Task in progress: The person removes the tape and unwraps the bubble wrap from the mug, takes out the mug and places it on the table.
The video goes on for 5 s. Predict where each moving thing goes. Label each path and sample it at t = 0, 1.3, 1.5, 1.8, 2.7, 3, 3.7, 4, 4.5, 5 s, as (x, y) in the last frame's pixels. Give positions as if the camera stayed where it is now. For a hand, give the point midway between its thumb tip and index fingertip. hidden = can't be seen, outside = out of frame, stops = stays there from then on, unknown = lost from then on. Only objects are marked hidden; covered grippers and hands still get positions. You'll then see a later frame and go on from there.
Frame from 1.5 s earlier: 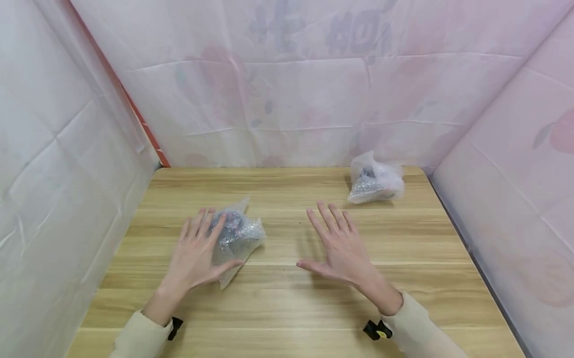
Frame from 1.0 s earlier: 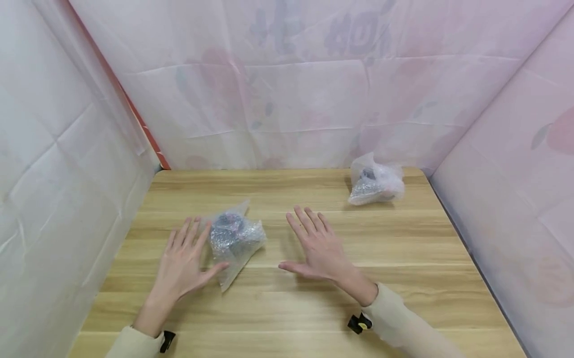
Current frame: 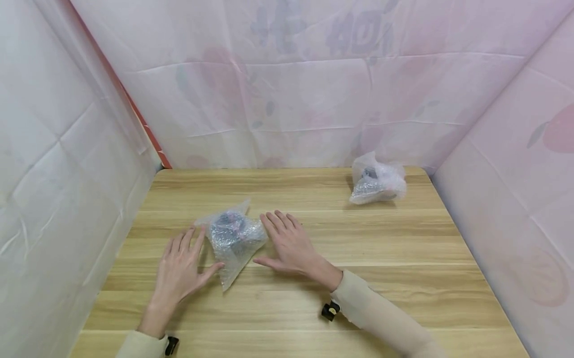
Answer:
blue ceramic mug: (231, 230) (230, 229) (231, 229) (233, 229) (246, 228) (250, 227) (262, 226) (267, 226) (273, 225) (279, 224)
clear bubble wrap sheet: (234, 239) (232, 238) (232, 238) (234, 238) (247, 237) (250, 236) (263, 235) (267, 235) (273, 234) (279, 233)
left hand: (218, 248) (225, 244) (226, 243) (228, 242) (242, 239) (246, 239) (259, 238) (264, 238) (269, 236) (275, 234)
right hand: (265, 240) (257, 235) (258, 235) (260, 234) (274, 234) (278, 233) (290, 233) (296, 233) (302, 234) (308, 234)

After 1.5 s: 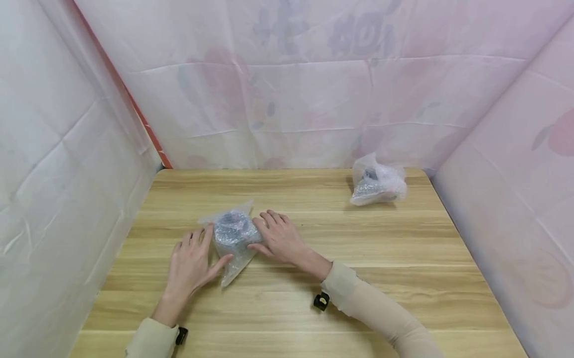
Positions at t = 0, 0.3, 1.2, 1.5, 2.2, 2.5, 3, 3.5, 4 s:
blue ceramic mug: (231, 230) (233, 229) (246, 228) (250, 228) (263, 227) (268, 226) (274, 225) (280, 225) (286, 224)
clear bubble wrap sheet: (233, 239) (235, 238) (247, 237) (251, 237) (264, 236) (268, 235) (274, 234) (280, 234) (285, 233)
left hand: (227, 243) (229, 242) (242, 239) (247, 240) (260, 239) (264, 238) (270, 236) (276, 235) (281, 233)
right hand: (259, 235) (261, 235) (274, 234) (279, 234) (291, 234) (296, 234) (302, 235) (308, 234) (313, 233)

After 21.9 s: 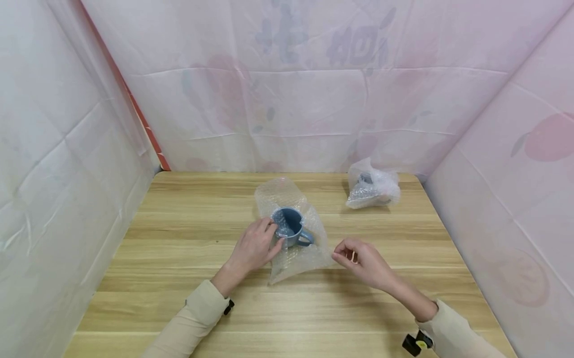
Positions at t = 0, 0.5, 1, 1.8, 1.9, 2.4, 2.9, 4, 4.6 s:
clear bubble wrap sheet: (294, 236) (295, 237) (297, 240) (301, 244) stops
right hand: (343, 260) (344, 264) (342, 269) (342, 271) (343, 271) (344, 275) (344, 272) (325, 242) (317, 241)

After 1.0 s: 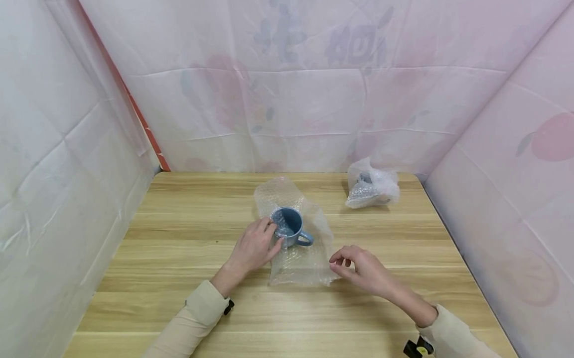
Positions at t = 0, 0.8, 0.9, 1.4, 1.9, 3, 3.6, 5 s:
right hand: (341, 269) (341, 270) (342, 271) (343, 275) (344, 272) (325, 242) (317, 241) (316, 241)

